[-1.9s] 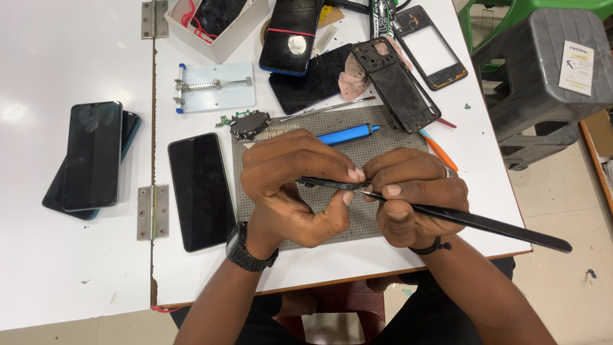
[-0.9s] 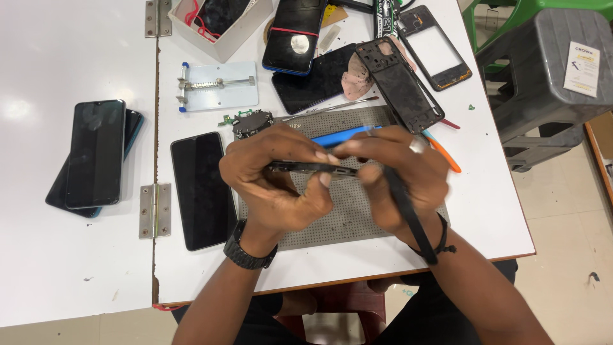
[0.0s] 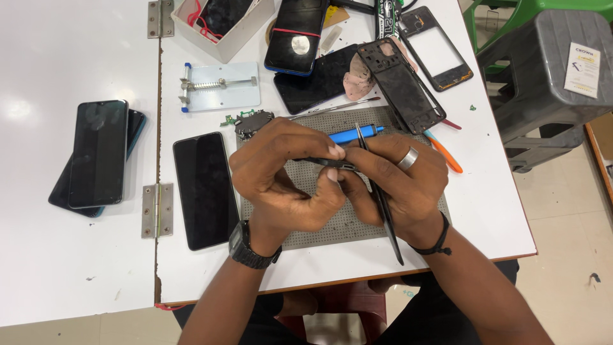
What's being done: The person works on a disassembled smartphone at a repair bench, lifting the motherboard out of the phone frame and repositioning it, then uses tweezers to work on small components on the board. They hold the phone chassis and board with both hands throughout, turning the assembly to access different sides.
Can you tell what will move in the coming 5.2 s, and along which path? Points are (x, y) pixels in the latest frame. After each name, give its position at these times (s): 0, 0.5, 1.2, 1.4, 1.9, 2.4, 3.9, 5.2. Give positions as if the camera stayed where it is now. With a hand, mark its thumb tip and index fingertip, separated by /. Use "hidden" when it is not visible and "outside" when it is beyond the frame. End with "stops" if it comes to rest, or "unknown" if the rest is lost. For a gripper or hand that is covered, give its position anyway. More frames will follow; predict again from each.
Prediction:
opened smartphone chassis with motherboard: (328, 163) (332, 164) (348, 136) (356, 116) (308, 96) (304, 95) (314, 64) (343, 94)
black tweezers: (380, 195) (385, 195) (421, 163) (424, 132) (398, 113) (388, 123) (370, 140) (422, 128)
left hand: (333, 162)/(328, 152) (337, 163)/(330, 152) (329, 116)/(313, 92) (346, 103)/(338, 101) (284, 67)/(291, 72) (281, 69)/(290, 65) (321, 95)/(302, 52) (310, 93)/(302, 68)
right hand: (344, 167)/(349, 151) (349, 165)/(354, 152) (367, 118)/(371, 107) (380, 88)/(378, 77) (361, 88)/(353, 78) (342, 106)/(346, 88) (329, 118)/(335, 91) (385, 89)/(358, 99)

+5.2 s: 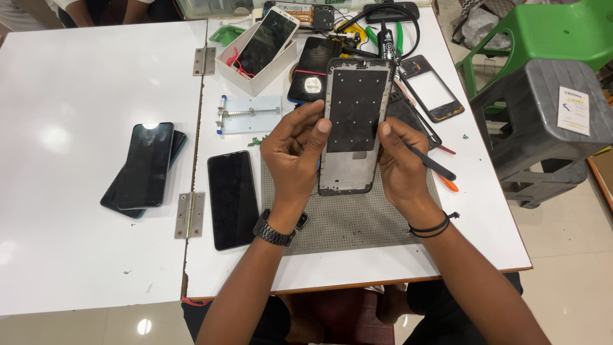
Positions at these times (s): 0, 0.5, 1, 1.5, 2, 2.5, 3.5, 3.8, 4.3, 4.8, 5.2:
opened smartphone chassis with motherboard: (352, 127) (343, 118) (260, 113) (207, 115) (213, 117) (247, 115) (284, 119) (293, 121) (281, 107) (290, 113) (353, 140)
black tweezers: (421, 157) (394, 172) (370, 184) (322, 216) (344, 183) (353, 166) (367, 141) (365, 140) (385, 148) stops
small square black camera lens cover: (302, 219) (302, 219) (302, 219) (300, 215) (337, 210) (337, 210) (337, 210) (337, 210) (337, 211) (345, 163) (383, 113)
blue screwdriver: (328, 165) (328, 165) (328, 165) (328, 165) (328, 165) (333, 162) (346, 162) stops
black phone back housing with camera cutouts: (410, 120) (410, 120) (410, 120) (410, 120) (410, 120) (410, 120) (400, 113) (403, 113) (394, 117) stops
left hand: (325, 125)/(318, 105) (333, 117)/(335, 102) (224, 99)/(257, 75) (159, 122)/(198, 66) (158, 121)/(210, 64) (205, 119)/(265, 57) (262, 123)/(313, 78) (274, 123)/(322, 82) (250, 96)/(286, 67) (290, 97)/(287, 88) (343, 118)/(351, 103)
right hand: (388, 124)/(365, 131) (365, 137)/(369, 121) (331, 158)/(326, 147) (304, 232)/(291, 208) (328, 185)/(320, 168) (342, 166)/(340, 152) (370, 145)/(383, 138) (370, 145)/(377, 137) (344, 227)/(333, 205) (347, 165)/(348, 152) (388, 111)/(395, 93)

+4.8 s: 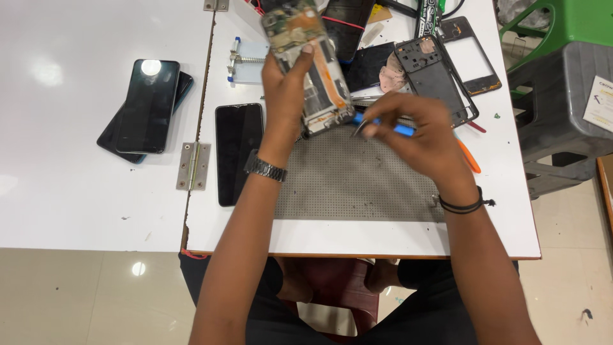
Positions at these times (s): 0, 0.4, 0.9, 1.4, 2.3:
opened smartphone chassis with motherboard: (306, 65) (372, 105) (386, 123) (360, 87) (356, 77)
small square black camera lens cover: (361, 128) (412, 78) (402, 84) (443, 79) hidden
left hand: (310, 45)/(307, 36) (367, 78)/(375, 62) (390, 101)/(394, 90) (338, 72)/(354, 55) (326, 69)/(348, 58)
right hand: (364, 131)/(367, 117) (419, 75)/(431, 55) (410, 82)/(420, 69) (453, 68)/(451, 64) (321, 158)/(319, 147)

